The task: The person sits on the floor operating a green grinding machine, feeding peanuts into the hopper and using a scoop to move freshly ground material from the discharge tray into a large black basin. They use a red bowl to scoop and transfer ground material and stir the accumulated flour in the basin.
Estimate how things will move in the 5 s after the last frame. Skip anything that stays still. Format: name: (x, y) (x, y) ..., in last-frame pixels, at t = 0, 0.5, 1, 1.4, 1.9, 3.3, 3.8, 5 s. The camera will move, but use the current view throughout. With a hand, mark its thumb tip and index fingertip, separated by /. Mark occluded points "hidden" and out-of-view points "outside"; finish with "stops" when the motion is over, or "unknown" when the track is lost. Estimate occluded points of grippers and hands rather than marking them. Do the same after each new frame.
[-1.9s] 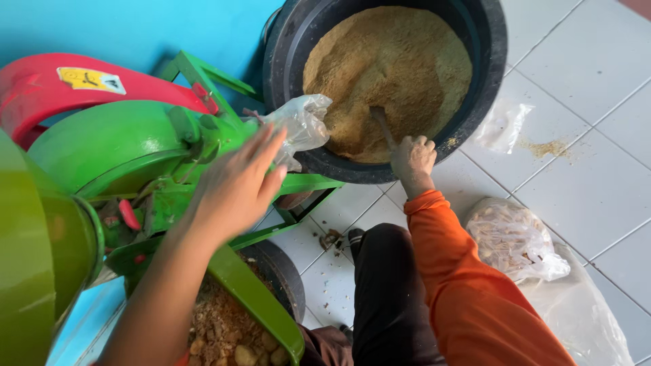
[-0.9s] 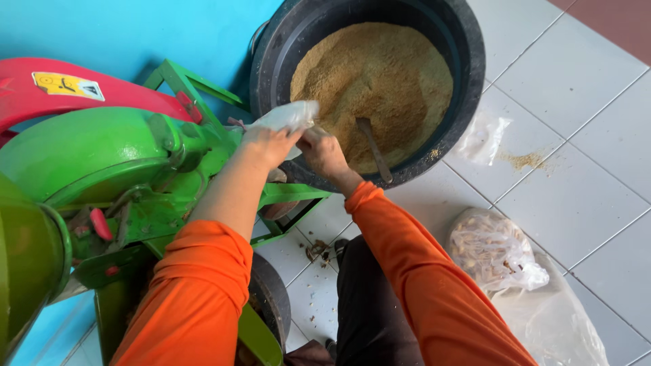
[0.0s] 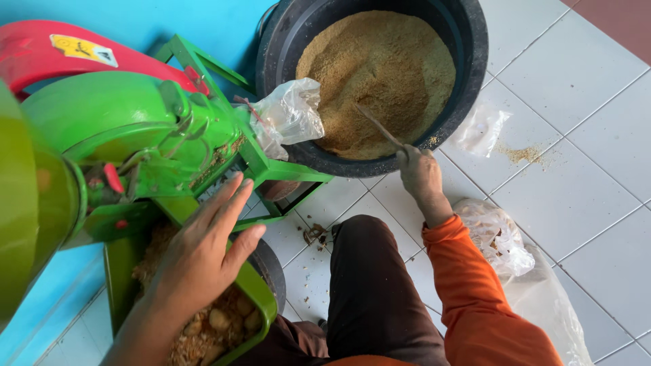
long wooden spatula: (382, 129) (351, 157) (378, 107) (345, 109) (324, 100) hidden (344, 93) hidden
clear plastic spout sleeve: (288, 114) (288, 114) (288, 114) (290, 98) (296, 119) (301, 117) (295, 128) (289, 127)
left hand: (264, 234)/(249, 182) (268, 260)/(270, 217) (271, 219)/(277, 175) (296, 157)/(312, 118) (290, 109)/(308, 78) (314, 91)/(329, 68) (321, 100)/(332, 77) (314, 110)/(335, 92)
right hand: (398, 150)/(404, 145) (361, 153)/(361, 156) (419, 121)/(424, 113) (399, 82)/(392, 89) (368, 71)/(364, 81) (265, 81)/(257, 73) (376, 74)/(371, 81) (308, 106)/(309, 96)

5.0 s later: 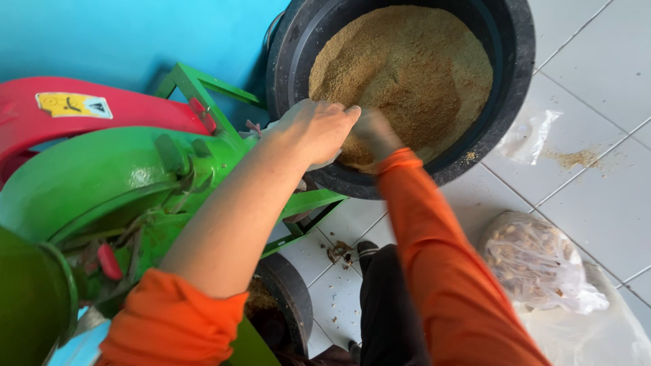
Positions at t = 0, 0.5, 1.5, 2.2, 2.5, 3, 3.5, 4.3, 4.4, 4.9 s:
long wooden spatula: hidden (422, 97) (367, 159) (409, 96) (424, 100) outside outside outside outside (201, 319)
clear plastic spout sleeve: (305, 153) (288, 147) stops
left hand: (331, 132)/(353, 109) (321, 212)/(337, 173) outside/(299, 354) outside/(293, 333) outside/(293, 331) (244, 304)/(231, 269) (257, 287)/(241, 257) (252, 292)/(242, 262) (253, 291)/(243, 260) (247, 302)/(242, 273)
right hand: (324, 122)/(324, 111) (460, 109)/(464, 105) (386, 160)/(387, 157) (438, 142)/(441, 122) (462, 134)/(471, 132) outside outside outside outside (258, 349)/(260, 338)

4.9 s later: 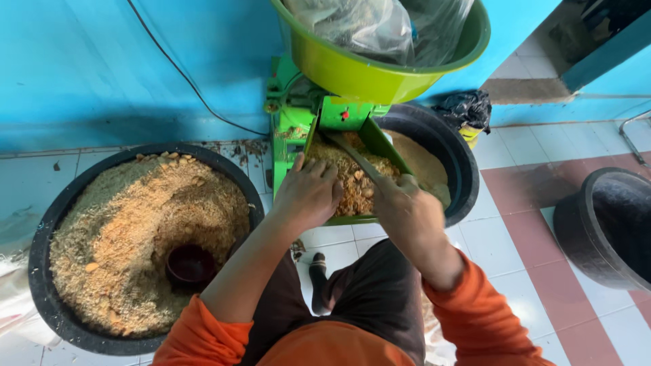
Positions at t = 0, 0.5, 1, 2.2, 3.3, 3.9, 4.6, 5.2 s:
long wooden spatula: (356, 158) (382, 160) (363, 155) (403, 157) (384, 165) (373, 157) (425, 171) (388, 155)
left hand: (338, 183)/(329, 172) (337, 183)/(330, 166) (335, 185)/(329, 166) (336, 190)/(330, 174) (328, 190)/(324, 177) (330, 189)/(324, 180) (336, 170)/(317, 178) (319, 155)/(307, 161)
right hand: (378, 191)/(382, 188) (404, 184)/(407, 179) (385, 189)/(373, 170) (443, 162)/(446, 160) (400, 185)/(405, 185) (391, 181)/(399, 182) (458, 192)/(464, 189) (407, 171)/(416, 175)

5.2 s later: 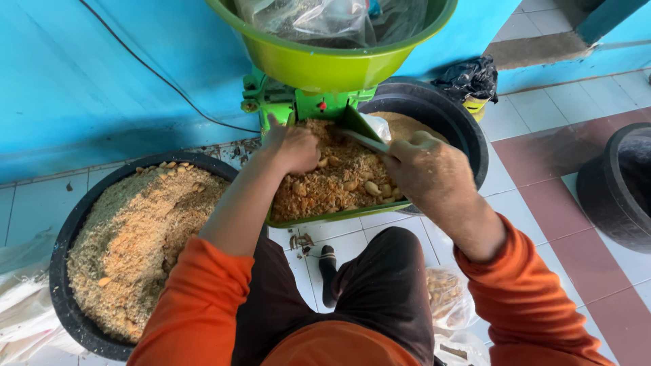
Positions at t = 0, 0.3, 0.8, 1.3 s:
long wooden spatula: (371, 142) (364, 142) (373, 149) (349, 150)
left hand: (309, 148)/(299, 156) (313, 162)/(315, 162) (317, 170)/(307, 172) (292, 137)/(293, 135)
right hand: (393, 157)/(402, 160) (388, 162)/(397, 164) (395, 169)/(402, 168) (372, 171)/(379, 169)

